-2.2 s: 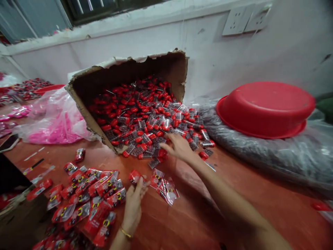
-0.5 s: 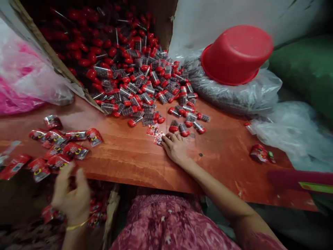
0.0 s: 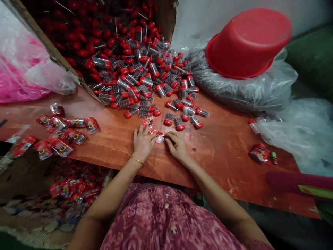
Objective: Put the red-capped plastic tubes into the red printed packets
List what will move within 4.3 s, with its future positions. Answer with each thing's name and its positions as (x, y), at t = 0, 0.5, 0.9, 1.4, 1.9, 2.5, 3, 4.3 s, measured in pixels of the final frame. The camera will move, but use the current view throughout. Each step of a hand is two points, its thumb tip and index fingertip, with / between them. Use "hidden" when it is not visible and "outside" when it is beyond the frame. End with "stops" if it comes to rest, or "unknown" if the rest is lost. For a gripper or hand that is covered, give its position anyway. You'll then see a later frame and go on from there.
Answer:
red-capped plastic tube: (168, 119) (168, 119) (168, 119) (168, 119) (167, 125) (177, 147) (176, 144) (166, 140)
left hand: (156, 138)/(156, 134) (155, 135)/(156, 130) (163, 133)/(161, 139) (155, 131)/(152, 135) (150, 131)/(149, 135) (162, 135)/(161, 138) (171, 140)/(167, 140) (165, 133)/(167, 134)
right hand: (167, 139)/(163, 136) (160, 135)/(160, 134) (164, 135)/(168, 145) (166, 128)/(160, 127) (169, 127)/(165, 119) (177, 151)/(174, 150) (175, 146)/(171, 146) (167, 145)/(165, 142)

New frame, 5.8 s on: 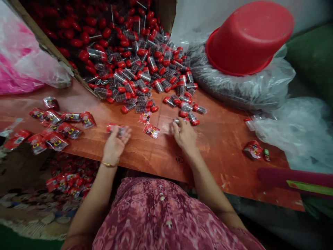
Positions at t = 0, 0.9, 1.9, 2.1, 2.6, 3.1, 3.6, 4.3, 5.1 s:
red printed packet: (117, 130) (87, 131) stops
red printed packet: (151, 131) (152, 130) (166, 124) (169, 124) (164, 128) (165, 127) (168, 131) (163, 129) (156, 130)
red-capped plastic tube: (178, 123) (183, 127) (184, 128) (184, 128) (184, 128) (183, 130) (184, 147) (177, 140) (164, 139)
left hand: (118, 126)/(123, 128) (153, 130)/(153, 129) (157, 131)/(155, 136) (156, 131)/(153, 129) (166, 130)/(162, 137) (165, 127)/(162, 132) (167, 127)/(164, 135) (175, 136)/(170, 134) (166, 132)/(168, 133)
right hand: (170, 125)/(171, 123) (173, 137)/(172, 134) (170, 125)/(168, 135) (175, 124)/(174, 134) (168, 131)/(166, 139) (182, 132)/(186, 132) (182, 148)/(184, 147) (174, 140)/(172, 140) (167, 141)/(163, 139)

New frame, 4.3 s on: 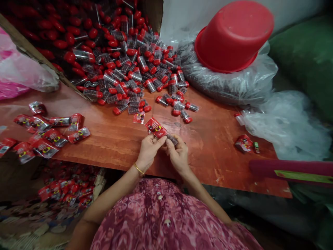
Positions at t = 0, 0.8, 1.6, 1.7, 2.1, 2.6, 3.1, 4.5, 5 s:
red printed packet: (156, 128) (148, 131) (91, 139) stops
red printed packet: hidden hidden (154, 132) (154, 132) (154, 128) (157, 124) (168, 124) (154, 128) (157, 132)
red-capped plastic tube: (170, 139) (156, 138) hidden hidden hidden hidden hidden hidden hidden
red-capped plastic tube: (186, 117) (186, 117) (183, 116) (181, 124) (176, 127) (182, 129) (182, 129) (176, 133) (172, 144)
left hand: (167, 136)/(163, 134) (158, 132)/(162, 132) (94, 133)/(109, 130) (128, 131)/(131, 129) (154, 130)/(156, 129) (155, 126)/(156, 126) (155, 120)/(153, 112) (153, 127)/(151, 132) (158, 131)/(157, 134)
right hand: (167, 140)/(166, 139) (160, 140)/(157, 139) (183, 120)/(182, 114) (184, 129)/(180, 121) (172, 134)/(170, 131) (159, 126)/(158, 133) (173, 123)/(172, 133) (173, 136)/(176, 134) (167, 147)/(167, 143)

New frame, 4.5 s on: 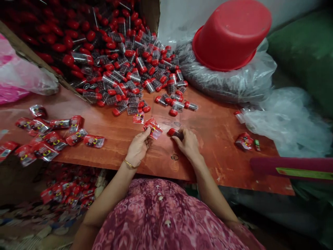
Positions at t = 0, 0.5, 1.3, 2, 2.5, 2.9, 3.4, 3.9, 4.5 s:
red printed packet: (153, 128) (156, 133) (147, 130) (148, 131) (88, 136) (70, 147) stops
red printed packet: hidden hidden (152, 124) (152, 124) (152, 124) (152, 126) (155, 124) (155, 132) (153, 132)
red-capped plastic tube: (175, 133) (171, 144) (162, 139) (157, 139) hidden hidden hidden hidden hidden
red-capped plastic tube: (176, 109) (176, 109) (176, 109) (176, 109) (173, 110) (174, 126) (176, 129) (176, 129) (173, 133)
left hand: (152, 128)/(150, 133) (157, 132)/(156, 135) (159, 132)/(158, 133) (157, 133)/(160, 137) (89, 129)/(102, 129) (156, 130)/(156, 125) (155, 132)/(154, 124) (158, 134)/(157, 135) (153, 129)/(151, 132)
right hand: (172, 136)/(176, 134) (167, 147)/(167, 143) (161, 143)/(161, 139) (154, 142)/(155, 141) (166, 115)/(170, 108) (169, 131)/(172, 126) (157, 128)/(155, 132) (160, 137)/(161, 145) (175, 135)/(173, 128)

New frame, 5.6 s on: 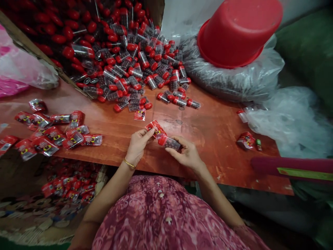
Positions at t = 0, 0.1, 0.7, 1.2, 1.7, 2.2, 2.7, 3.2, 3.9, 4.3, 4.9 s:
red printed packet: (157, 131) (158, 132) (147, 126) (146, 126) (111, 126) (105, 125) stops
red printed packet: (139, 115) (139, 115) (139, 115) (139, 115) (138, 117) (138, 115) (149, 122) (150, 131) (155, 130) (151, 133) (153, 129)
red-capped plastic tube: (170, 142) (169, 141) (160, 137) hidden hidden hidden hidden hidden hidden hidden hidden
red-capped plastic tube: hidden hidden hidden hidden hidden (155, 116) (165, 120) (176, 124) stops
red-capped plastic tube: hidden hidden hidden hidden hidden (159, 105) (168, 116) stops
left hand: (157, 128)/(156, 132) (158, 129)/(157, 130) (158, 131)/(157, 132) (153, 131)/(157, 134) (117, 126)/(122, 128) (130, 124)/(133, 123) (149, 129)/(150, 123) (150, 132)/(151, 128) (154, 132)/(156, 125) (156, 134)/(155, 137) (153, 126)/(152, 129)
right hand: (167, 149)/(166, 141) (166, 147)/(166, 140) (162, 139)/(161, 133) (153, 135)/(156, 132) (129, 121)/(133, 118) (159, 119)/(154, 117) (165, 128)/(163, 124) (153, 133)/(152, 131) (159, 128)/(157, 133) (160, 130)/(158, 139) (174, 126)/(178, 122)

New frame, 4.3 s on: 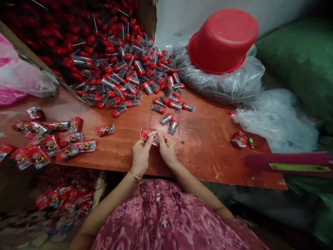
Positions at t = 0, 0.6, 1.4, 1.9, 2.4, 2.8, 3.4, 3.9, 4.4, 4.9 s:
red printed packet: (150, 135) (151, 132) (152, 136) (151, 135) (147, 133) (132, 134) (68, 161) stops
red printed packet: hidden hidden hidden hidden hidden (146, 132) (150, 133) (152, 134) (154, 131) (153, 131)
red-capped plastic tube: (173, 127) (173, 126) (166, 150) (163, 144) (155, 141) hidden hidden hidden hidden hidden
red-capped plastic tube: (166, 119) (166, 119) (166, 119) (166, 119) (166, 119) (166, 119) (166, 119) (166, 119) (166, 119) (179, 132)
left hand: (154, 136)/(154, 140) (151, 129)/(150, 133) (155, 134)/(155, 135) (160, 138)/(157, 136) (157, 136)/(156, 134) (138, 133)/(139, 135) (151, 136)/(153, 133) (150, 135)/(155, 133) (157, 135)/(156, 133) (156, 131)/(153, 134)
right hand: (158, 133)/(156, 142) (171, 128)/(175, 125) (171, 146)/(167, 150) (168, 144)/(163, 143) (158, 139)/(157, 139) (147, 133)/(150, 133) (165, 134)/(166, 131) (157, 136)/(157, 133) (162, 131)/(160, 139) (173, 130)/(180, 128)

